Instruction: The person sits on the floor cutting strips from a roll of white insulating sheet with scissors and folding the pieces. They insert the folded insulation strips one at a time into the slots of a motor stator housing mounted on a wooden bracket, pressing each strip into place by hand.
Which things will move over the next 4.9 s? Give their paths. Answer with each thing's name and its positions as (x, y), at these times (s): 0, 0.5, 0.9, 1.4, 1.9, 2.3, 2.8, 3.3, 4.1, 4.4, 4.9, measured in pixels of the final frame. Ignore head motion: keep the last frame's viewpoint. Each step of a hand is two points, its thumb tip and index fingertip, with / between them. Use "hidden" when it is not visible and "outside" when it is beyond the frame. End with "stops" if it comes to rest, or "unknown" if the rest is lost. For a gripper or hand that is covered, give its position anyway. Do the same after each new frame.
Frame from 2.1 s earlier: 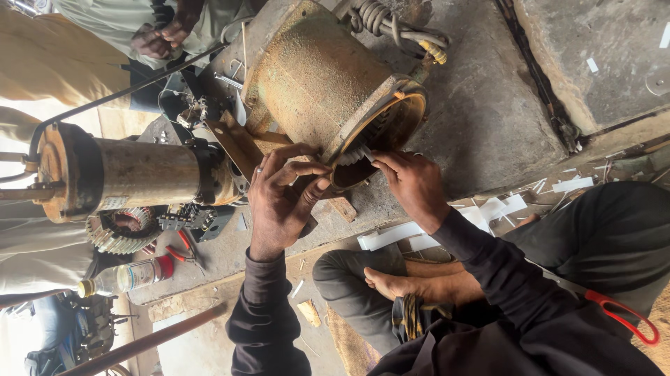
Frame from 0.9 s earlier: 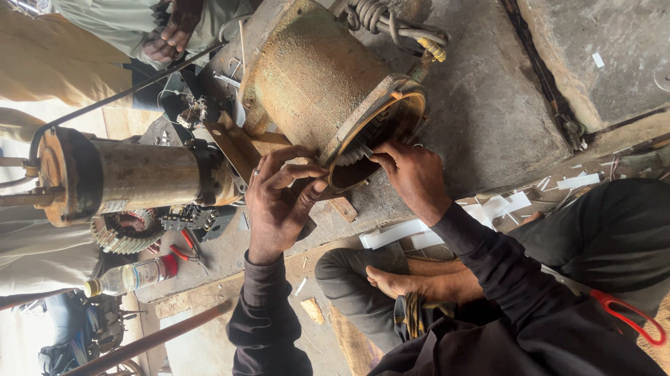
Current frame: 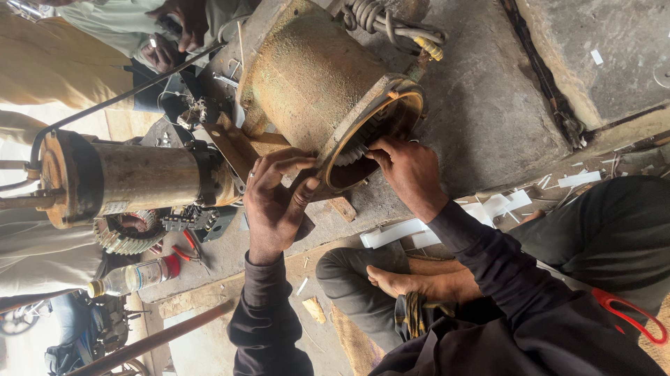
white insulation strip: (364, 149) (386, 131) hidden hidden hidden hidden hidden hidden hidden hidden hidden
white insulation strip: (425, 239) (425, 239) (425, 239) (425, 239) (425, 239) (348, 187) (334, 189) (356, 169) (272, 139) (252, 168) (218, 172)
left hand: (321, 184)/(310, 166) (344, 156)/(328, 135) (426, 90)/(405, 70) (286, 106)/(263, 71) (302, 69)/(262, 33) (315, 57)/(286, 36) (313, 44)/(280, 15) (294, 26)/outside (380, 154)/(367, 123) (411, 179)/(409, 148) (391, 170)/(397, 139)
right hand: (366, 156)/(373, 151) (387, 137)/(396, 129) (506, 222)/(523, 224) (438, 211)/(440, 197) (426, 166)/(429, 164) (433, 177)/(441, 161) (415, 183)/(422, 179) (450, 162)/(457, 162) (438, 152)/(431, 103) (433, 170)/(408, 104) (397, 181)/(398, 147)

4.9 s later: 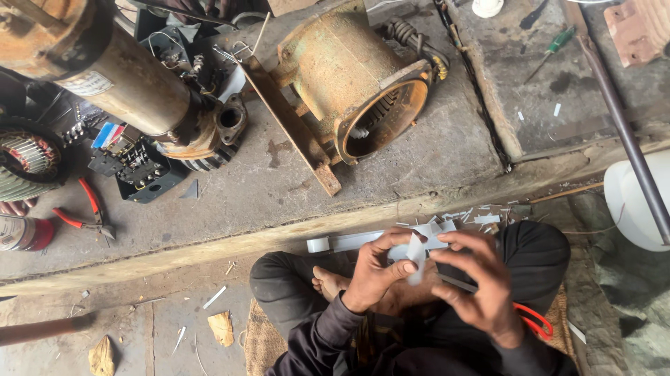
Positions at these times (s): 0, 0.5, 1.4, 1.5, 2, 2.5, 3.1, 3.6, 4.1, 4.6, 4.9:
white insulation strip: (417, 257) (424, 259) (424, 260) (421, 254) (369, 150) (369, 148) (371, 150) (373, 149) (372, 148) (371, 145) (371, 152)
left hand: (419, 271)/(423, 240) (414, 266)/(420, 249) (404, 260)/(405, 239) (400, 257)/(401, 234) (323, 105)/(304, 114) (334, 122)/(314, 122) (339, 124)/(319, 125) (339, 122)/(319, 123) (343, 127)/(324, 126) (345, 130)/(328, 128) (345, 131)/(328, 131)
right hand: (432, 285)/(436, 250) (416, 272)/(432, 238) (407, 266)/(415, 241) (405, 258)/(414, 240) (361, 147)/(367, 140) (357, 143)/(362, 137) (358, 140)/(360, 135) (358, 137)/(360, 132) (355, 136)/(358, 131) (358, 148)/(364, 119) (357, 160)/(369, 126)

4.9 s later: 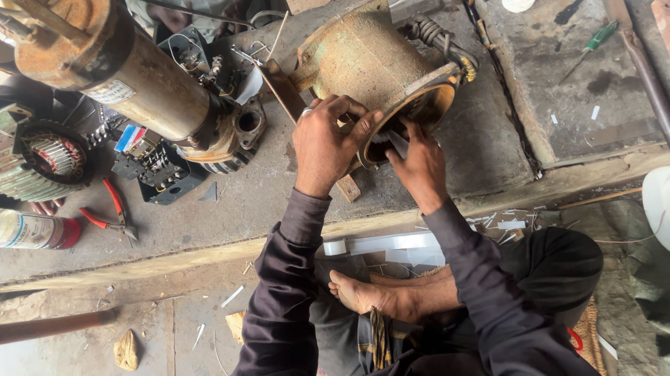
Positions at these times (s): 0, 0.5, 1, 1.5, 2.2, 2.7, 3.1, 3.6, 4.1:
white insulation strip: (397, 142) (398, 144) (410, 157) (408, 157) (410, 158) (408, 157) (406, 158) (389, 150) (387, 156)
left hand: (380, 118)/(363, 117) (382, 120)/(364, 120) (383, 123)/(365, 123) (383, 124)/(365, 124) (386, 124)/(366, 125) (386, 124)/(366, 125) (380, 124)/(363, 125) (371, 130)/(352, 131) (365, 132)/(344, 132)
right hand: (387, 149)/(401, 114) (388, 149)/(396, 133) (428, 175)/(425, 160) (423, 179)/(428, 153) (422, 179)/(428, 152) (421, 178)/(426, 149) (401, 174)/(417, 143) (390, 156)/(393, 147) (384, 162)/(392, 152)

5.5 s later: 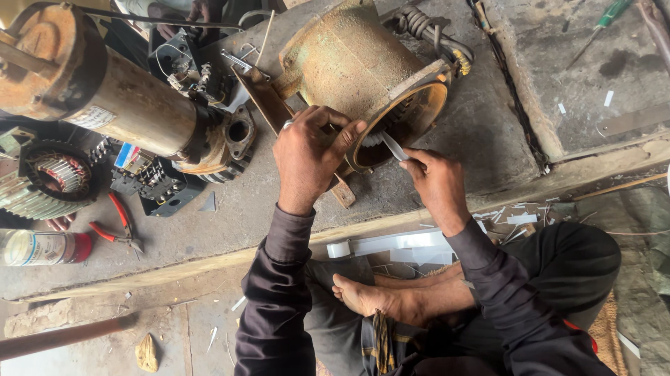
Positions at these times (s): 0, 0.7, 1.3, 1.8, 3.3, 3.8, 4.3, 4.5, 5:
white insulation strip: (395, 147) (385, 139) (383, 139) (381, 139) (379, 142) (376, 143) hidden hidden hidden
left hand: (365, 128)/(346, 128) (362, 128)/(341, 128) (361, 129)/(341, 129) (359, 132)/(338, 132) (359, 138)/(340, 138) (355, 137)/(335, 136) (351, 121)/(332, 121) (354, 121)/(334, 121) (359, 120)/(340, 121)
right hand: (402, 164)/(404, 151) (388, 144)/(388, 134) (388, 146)/(391, 132) (383, 142)/(386, 128) (383, 143)/(387, 132) (379, 141)/(379, 131) (394, 146)/(397, 129) (427, 204)/(425, 195) (470, 222)/(468, 213)

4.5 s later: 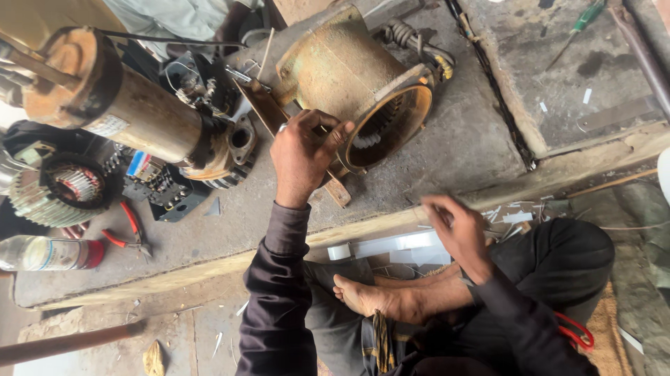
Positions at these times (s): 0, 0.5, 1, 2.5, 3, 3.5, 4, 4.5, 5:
white insulation strip: hidden hidden hidden (380, 147) (382, 145) (383, 133) (383, 148) (385, 144) (380, 123)
left hand: (353, 127)/(334, 128) (358, 126)/(340, 128) (361, 119)/(343, 123) (384, 129)/(382, 118) (378, 124)/(372, 85) (381, 124)/(369, 85) (372, 122)/(365, 96) (376, 124)/(364, 93) (380, 123)/(368, 106)
right hand: (428, 208)/(427, 200) (473, 225)/(471, 217) (455, 234)/(461, 230) (404, 131)/(407, 108) (395, 125)/(402, 96) (390, 123)/(399, 106) (384, 133)/(395, 103) (380, 129)/(384, 116) (378, 125)/(382, 120)

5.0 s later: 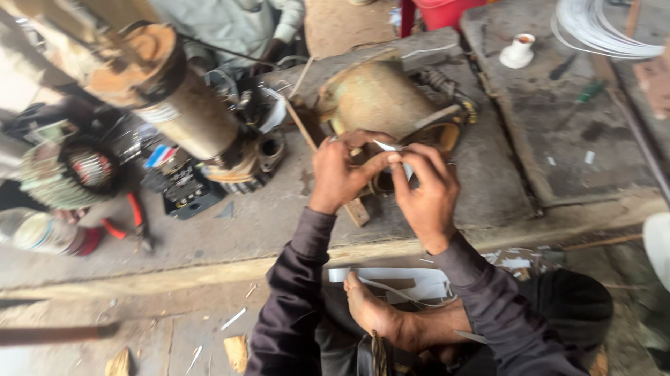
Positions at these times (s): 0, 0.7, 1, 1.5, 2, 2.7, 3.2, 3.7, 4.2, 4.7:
white insulation strip: (398, 157) (403, 160) (395, 155) (397, 160) (405, 167) (392, 182) (386, 181) (383, 189) (392, 187) (393, 178)
left hand: (398, 157)/(388, 140) (391, 153)/(389, 142) (391, 150)/(391, 135) (390, 153)/(390, 137) (399, 155)/(390, 131) (396, 160)/(393, 127) (394, 159)/(391, 136) (395, 157)/(391, 150) (391, 155)/(386, 148) (397, 159)/(386, 141)
right hand: (395, 158)/(400, 154) (398, 160)/(404, 140) (399, 159)/(405, 139) (399, 161)/(405, 141) (395, 160)/(403, 157) (402, 158)/(410, 141) (401, 159)/(408, 142) (403, 156)/(408, 147) (402, 156)/(407, 151) (406, 150)/(413, 146)

